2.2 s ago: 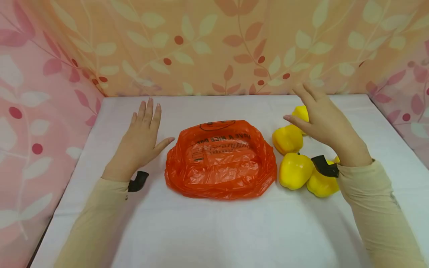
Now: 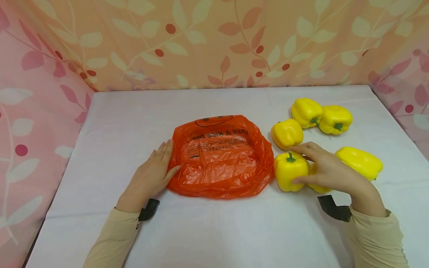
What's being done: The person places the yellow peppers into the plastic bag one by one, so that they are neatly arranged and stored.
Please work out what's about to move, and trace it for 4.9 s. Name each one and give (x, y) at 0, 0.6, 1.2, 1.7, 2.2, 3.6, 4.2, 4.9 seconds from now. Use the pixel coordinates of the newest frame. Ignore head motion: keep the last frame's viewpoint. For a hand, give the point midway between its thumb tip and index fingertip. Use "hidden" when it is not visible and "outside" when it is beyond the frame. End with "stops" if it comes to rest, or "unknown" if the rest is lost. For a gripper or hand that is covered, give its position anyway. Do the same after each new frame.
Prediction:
yellow bell pepper: (291, 172) (291, 171) (293, 155) (288, 144) (277, 143) (236, 134) (223, 133) (214, 133)
right hand: (289, 166) (290, 167) (295, 153) (290, 145) (278, 142) (237, 134) (223, 133) (214, 131)

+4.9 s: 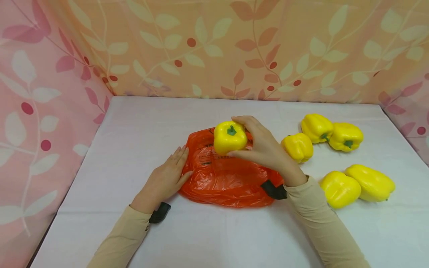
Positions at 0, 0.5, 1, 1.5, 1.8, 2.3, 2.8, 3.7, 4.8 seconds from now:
yellow bell pepper: (230, 138) (223, 139) (214, 141) (207, 143) (203, 145) stops
right hand: (230, 137) (222, 138) (213, 139) (205, 142) (202, 142) (202, 143) (203, 142) (204, 141) (246, 138)

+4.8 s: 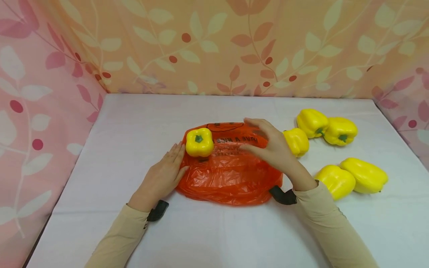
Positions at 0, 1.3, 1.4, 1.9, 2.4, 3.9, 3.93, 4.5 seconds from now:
right hand: (243, 135) (330, 144) (336, 146) (352, 148) (374, 149) (377, 172) (377, 172) (373, 171)

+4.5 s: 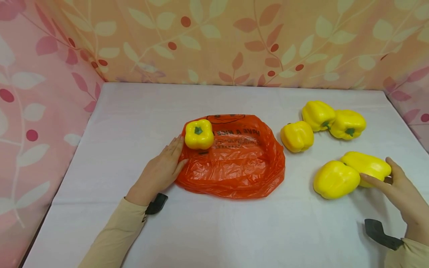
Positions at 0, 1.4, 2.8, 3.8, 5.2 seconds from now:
long yellow bell pepper: (366, 168) (365, 147) (273, 133) (219, 156) (208, 165)
right hand: (380, 168) (377, 143) (279, 133) (219, 157) (209, 165)

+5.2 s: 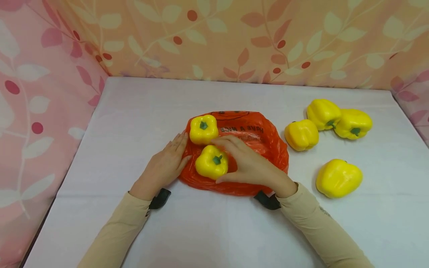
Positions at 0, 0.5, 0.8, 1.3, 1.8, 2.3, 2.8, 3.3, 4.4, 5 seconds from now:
long yellow bell pepper: (212, 162) (208, 161) (204, 162) (202, 161) (205, 160) (207, 160) (204, 161) (199, 160) stops

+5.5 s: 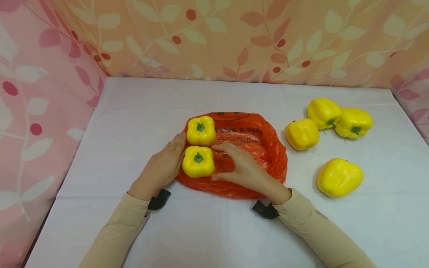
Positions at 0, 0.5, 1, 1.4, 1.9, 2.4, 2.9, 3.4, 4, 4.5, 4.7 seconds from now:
yellow bell pepper: (340, 178) (340, 178) (340, 178) (340, 178) (340, 178) (340, 178) (340, 178) (336, 181) (333, 184) (332, 179) (329, 175)
right hand: (211, 164) (236, 158) (275, 153) (310, 151) (346, 152) (359, 152) (354, 158) (347, 163) (342, 168) (339, 166) (336, 163)

